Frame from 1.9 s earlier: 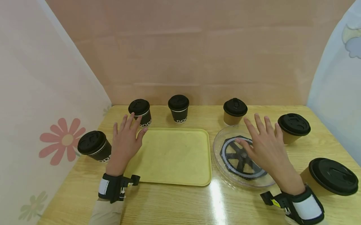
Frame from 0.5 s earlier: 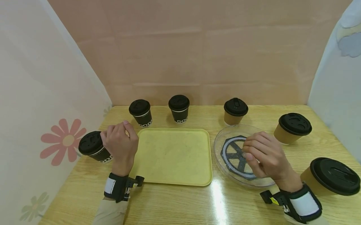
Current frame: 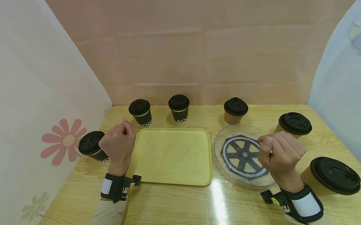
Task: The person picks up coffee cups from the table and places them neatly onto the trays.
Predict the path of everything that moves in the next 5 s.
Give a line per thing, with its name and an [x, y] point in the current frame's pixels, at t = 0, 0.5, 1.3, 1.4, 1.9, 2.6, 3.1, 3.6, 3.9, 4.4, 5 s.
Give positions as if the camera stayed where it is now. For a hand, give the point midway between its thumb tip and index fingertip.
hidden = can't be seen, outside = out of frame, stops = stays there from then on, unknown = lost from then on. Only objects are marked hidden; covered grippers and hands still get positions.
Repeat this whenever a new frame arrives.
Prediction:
left hand: [124, 131] [116, 125] [101, 120] [101, 121] [102, 126] [103, 135] [103, 135] [103, 135] [103, 135] [103, 133] [103, 128]
right hand: [272, 142] [249, 127] [236, 130] [235, 130] [232, 132] [233, 135] [236, 136] [237, 137] [237, 137] [234, 136] [229, 135]

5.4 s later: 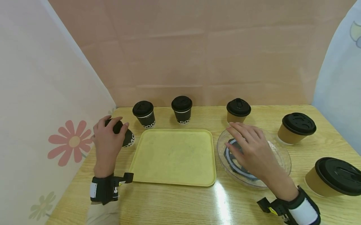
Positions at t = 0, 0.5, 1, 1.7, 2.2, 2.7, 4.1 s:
black paper coffee cup with black lid: [120, 133] [133, 130] [140, 131] [150, 135] stops
left hand: [124, 122] [139, 123] [146, 126] [158, 128] [160, 127] [160, 127] [152, 105]
right hand: [230, 137] [217, 148] [204, 164] [199, 182] [200, 185] stops

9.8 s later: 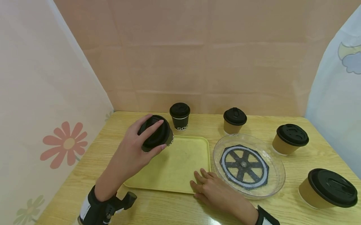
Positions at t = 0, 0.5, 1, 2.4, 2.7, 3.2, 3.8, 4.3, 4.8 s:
black paper coffee cup with black lid: [156, 133] [155, 138] [156, 141] [159, 146] [160, 147] [161, 151] [161, 152] [160, 154] [160, 155]
left hand: [166, 136] [164, 142] [165, 146] [168, 150] [169, 151] [170, 154] [170, 156] stops

